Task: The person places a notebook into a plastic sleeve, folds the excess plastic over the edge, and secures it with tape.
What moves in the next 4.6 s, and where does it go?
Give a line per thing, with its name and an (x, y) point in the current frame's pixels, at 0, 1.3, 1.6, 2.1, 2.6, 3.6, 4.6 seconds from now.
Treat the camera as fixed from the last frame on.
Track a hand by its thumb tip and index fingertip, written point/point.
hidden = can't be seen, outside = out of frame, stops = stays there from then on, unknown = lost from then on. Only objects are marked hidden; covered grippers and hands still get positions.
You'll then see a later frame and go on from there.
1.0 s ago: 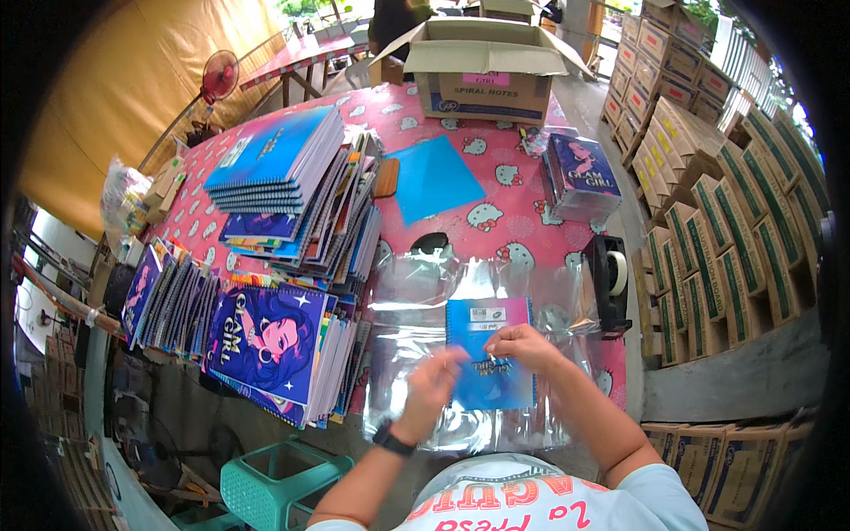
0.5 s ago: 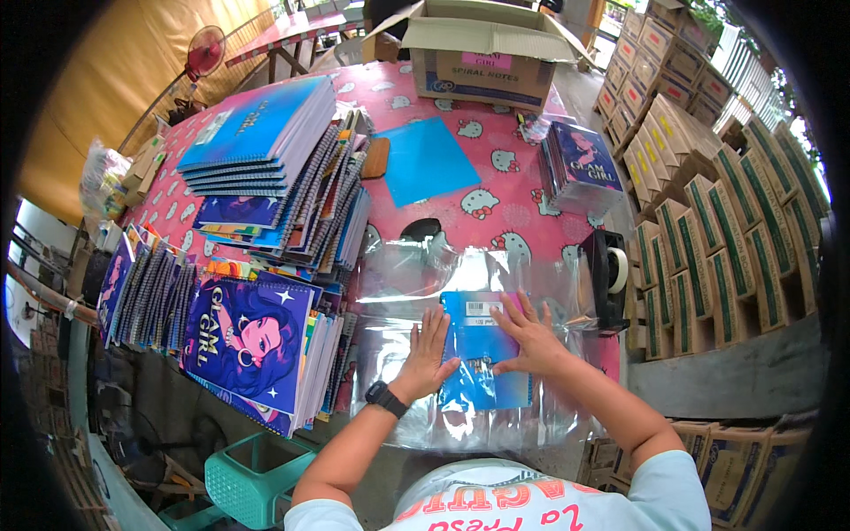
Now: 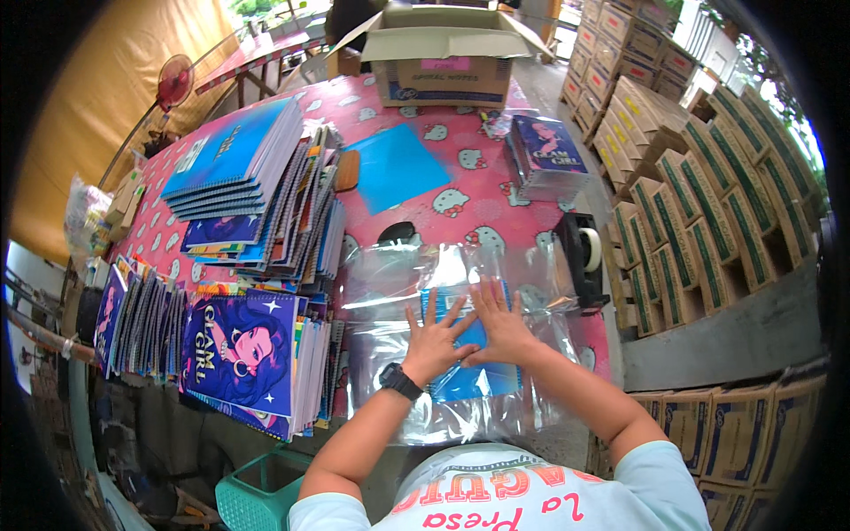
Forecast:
stack of blue spiral notebooks: (469, 340) (472, 342) (475, 339) (475, 331) (487, 348) (471, 365) (477, 353)
clear plastic wrapping sheet: (467, 345) (471, 348) (475, 345) (476, 324) (488, 341) (473, 360) (478, 351)
left hand: (475, 350)/(476, 313) (476, 351)/(473, 311) (479, 357)/(476, 306) (413, 361)/(410, 323) (465, 380)/(433, 319) (458, 430)/(458, 375) (456, 431)/(477, 367)
right hand: (463, 357)/(469, 295) (504, 319)/(515, 305) (485, 344)/(508, 313) (521, 352)/(530, 303) (513, 383)/(525, 310) (518, 405)/(491, 379) (552, 299)/(548, 268)

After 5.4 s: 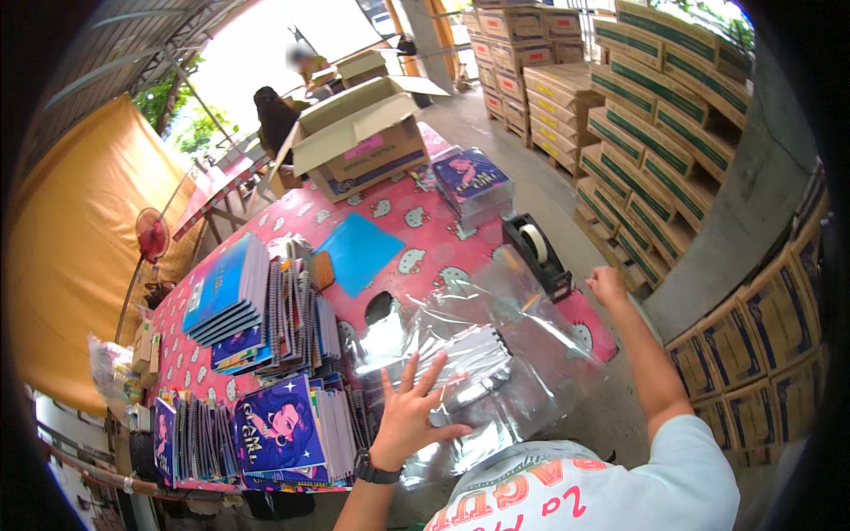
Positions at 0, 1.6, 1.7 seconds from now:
left hand: (470, 437)/(464, 378) (455, 402)/(409, 342) (457, 404)/(413, 341)
right hand: (586, 281)/(593, 284) (484, 367)/(451, 304) (488, 371)/(455, 303)

